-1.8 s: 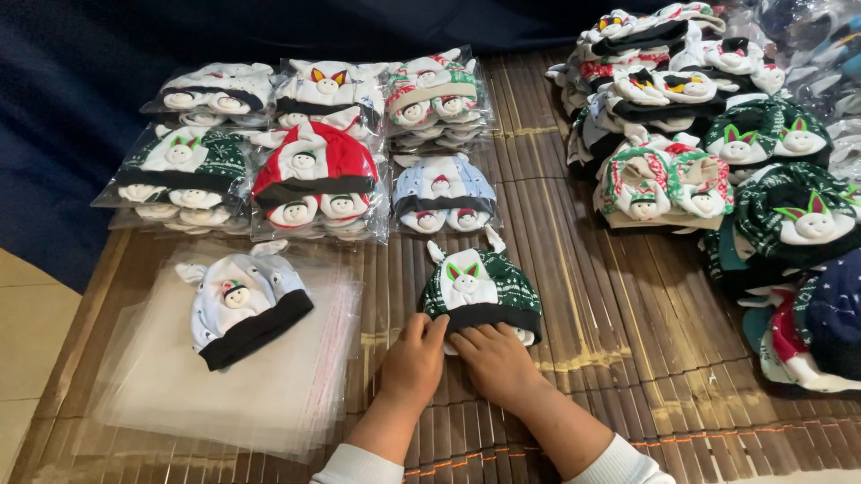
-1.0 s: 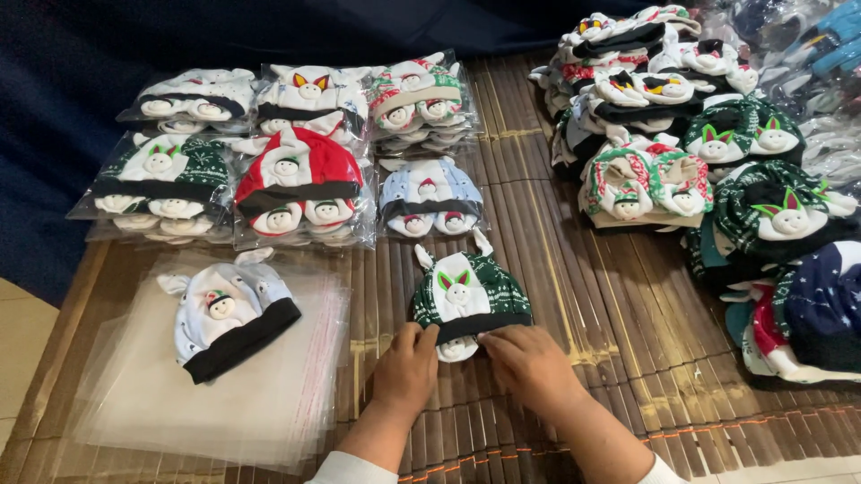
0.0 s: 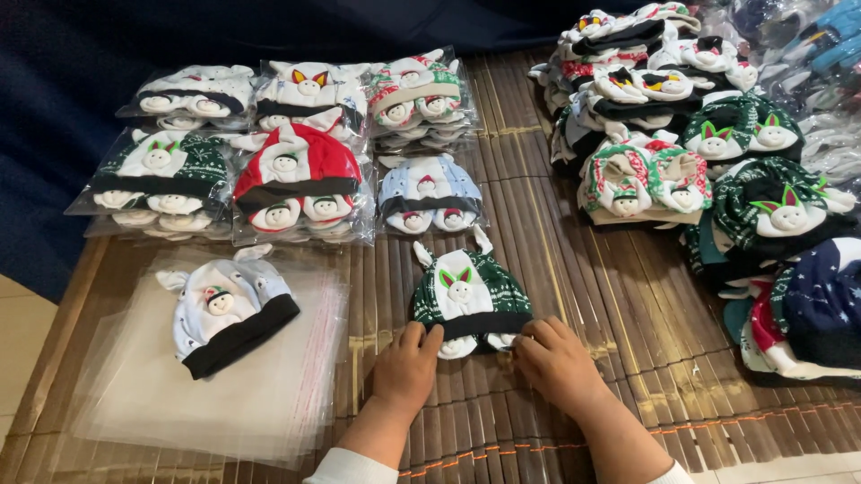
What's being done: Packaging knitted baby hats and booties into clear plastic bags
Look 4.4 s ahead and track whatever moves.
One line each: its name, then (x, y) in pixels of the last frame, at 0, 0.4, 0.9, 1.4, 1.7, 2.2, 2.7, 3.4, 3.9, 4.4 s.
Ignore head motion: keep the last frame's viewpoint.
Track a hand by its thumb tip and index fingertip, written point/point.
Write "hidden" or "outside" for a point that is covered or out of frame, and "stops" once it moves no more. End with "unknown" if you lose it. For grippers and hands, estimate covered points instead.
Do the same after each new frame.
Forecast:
left hand: (429, 346)/(436, 327) (438, 347)/(442, 330) (456, 355)/(460, 345) (448, 319)/(448, 295) (462, 317)/(452, 281) (468, 327)/(462, 287) (468, 324)/(459, 285) (293, 399)/(277, 367) (278, 387)/(275, 357) (278, 379)/(281, 343)
right hand: (517, 354)/(516, 342) (516, 354)/(514, 343) (505, 360)/(501, 344) (488, 326)/(490, 319) (468, 331)/(475, 286) (480, 301)/(488, 274) (478, 292)/(489, 257) (481, 291)/(488, 257) (382, 350)/(370, 305) (317, 361)/(296, 366)

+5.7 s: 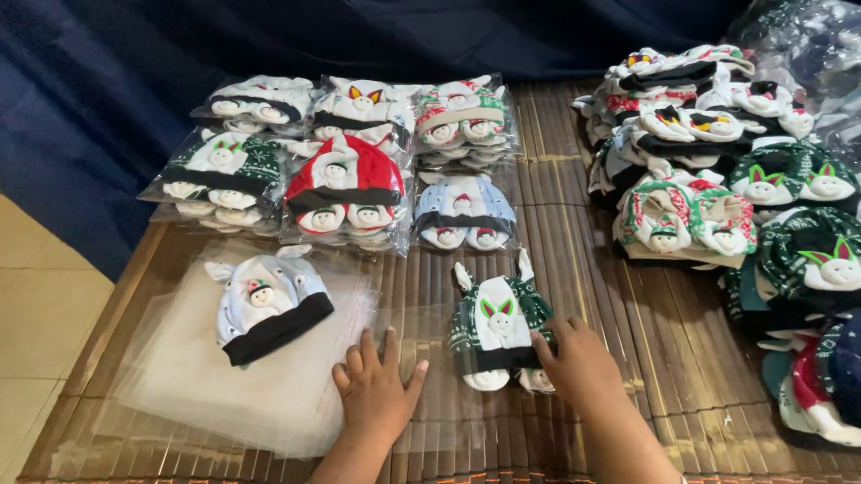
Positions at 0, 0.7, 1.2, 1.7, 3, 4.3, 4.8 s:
green knitted bunny hat with matching booties: (502, 328) (500, 332) (546, 337) (537, 335) (522, 327) stops
clear plastic bag: (437, 376) (396, 371) (395, 353) (411, 350) (391, 351) (393, 372) (411, 376)
left hand: (422, 364)/(387, 332) (434, 374)/(411, 324) (421, 385)/(423, 331) (489, 359)/(492, 320) (503, 373)/(507, 350) (487, 379)/(497, 340) (452, 419)/(452, 377)
right hand: (536, 338)/(549, 333) (528, 345)/(546, 336) (584, 342)/(599, 321) (553, 345)/(589, 319) (524, 370)/(514, 335) (513, 385)/(511, 349) (512, 384)/(510, 346)

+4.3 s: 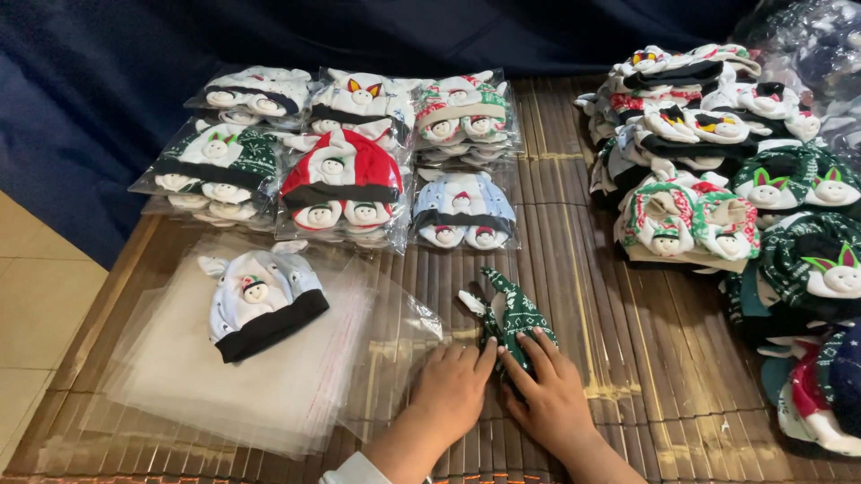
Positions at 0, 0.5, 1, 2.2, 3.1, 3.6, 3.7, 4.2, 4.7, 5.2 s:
green knitted bunny hat with matching booties: (518, 328) (517, 331) (517, 331) (523, 328) (572, 413) (531, 406) (528, 407) (533, 388) (493, 396) (504, 384)
clear plastic bag: (383, 370) (401, 374) (407, 366) (412, 341) (437, 315) (444, 321) (445, 321) (437, 329) (445, 344) (469, 347)
left hand: (478, 379)/(489, 339) (441, 418)/(443, 376) (453, 433)/(432, 388) (430, 424)/(439, 396) (438, 380)/(475, 342) (454, 385)/(491, 347) (462, 389)/(490, 345) (449, 372)/(450, 366) (468, 379)/(473, 360) (506, 413)/(515, 391)
right hand: (504, 386)/(503, 350) (503, 385)/(502, 347) (507, 382)/(504, 346) (528, 378)/(515, 350) (620, 479)/(585, 420) (559, 440)/(534, 394) (555, 436)/(531, 391) (549, 413)/(543, 363) (505, 458)/(492, 408) (513, 451)/(542, 404)

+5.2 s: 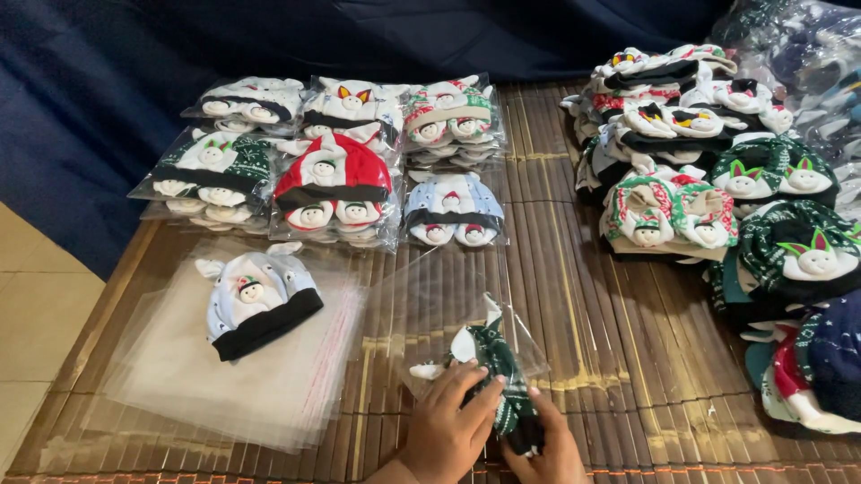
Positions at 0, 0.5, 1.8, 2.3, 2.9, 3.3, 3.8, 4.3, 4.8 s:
green knitted bunny hat with matching booties: (495, 376) (482, 365) (478, 348) (462, 327) (461, 317) (458, 315) (458, 312) (459, 312) (461, 318)
left hand: (495, 402)/(502, 380) (517, 424)/(523, 403) (530, 420)/(538, 400) (532, 423)/(541, 404) (531, 425)/(542, 404) (527, 426)/(539, 404) (517, 440)/(523, 396) (413, 359)/(394, 329) (408, 355)/(394, 320)
right hand: (507, 444)/(534, 396) (503, 428)/(520, 374) (496, 418)/(488, 376) (465, 375)/(462, 336) (465, 385)/(455, 344) (463, 379)/(456, 343) (478, 411)/(464, 372) (561, 336)/(552, 331) (536, 344)/(539, 349)

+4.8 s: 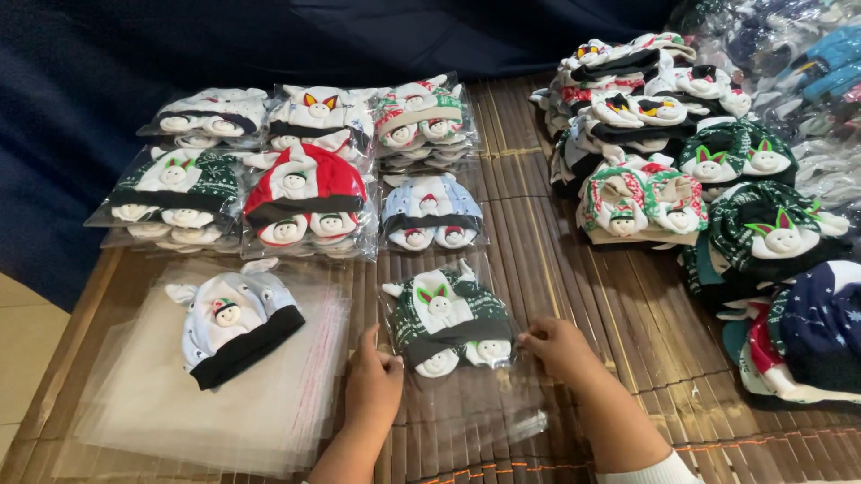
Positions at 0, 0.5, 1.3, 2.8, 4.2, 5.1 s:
left hand: (396, 364)/(379, 328) (445, 309)/(436, 270) (442, 314)/(438, 276) (463, 355)/(447, 311) (395, 390)/(390, 396) (403, 393)/(391, 373)
right hand: (523, 341)/(527, 345) (451, 298)/(451, 270) (446, 305)/(445, 275) (459, 356)/(461, 308) (527, 376)/(538, 375) (522, 383)/(525, 375)

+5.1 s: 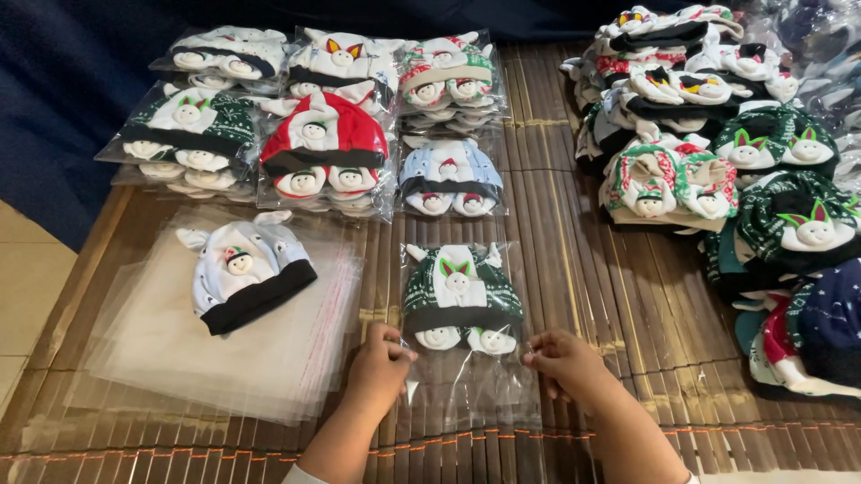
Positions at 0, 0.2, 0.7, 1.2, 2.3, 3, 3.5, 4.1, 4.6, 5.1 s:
green knitted bunny hat with matching booties: (461, 300) (462, 301) (463, 304) (462, 306) (463, 287) (465, 280) (465, 288) stops
clear plastic bag: (465, 331) (466, 332) (467, 335) (467, 335) (464, 293) stops
left hand: (408, 359)/(396, 339) (409, 359)/(396, 341) (405, 361)/(406, 355) (415, 371)/(411, 358) (405, 335)/(389, 303) (408, 342)/(405, 307) (397, 326)/(395, 296) (398, 329)/(398, 305) (452, 283)/(445, 252) (463, 273)/(461, 236)
right hand: (527, 359)/(530, 352) (530, 359)/(529, 361) (536, 356)/(532, 359) (536, 354)/(532, 356) (546, 329)/(545, 326) (532, 347)/(529, 344) (527, 339)/(531, 340) (530, 342)/(539, 342) (489, 288)/(499, 261) (463, 276)/(469, 245)

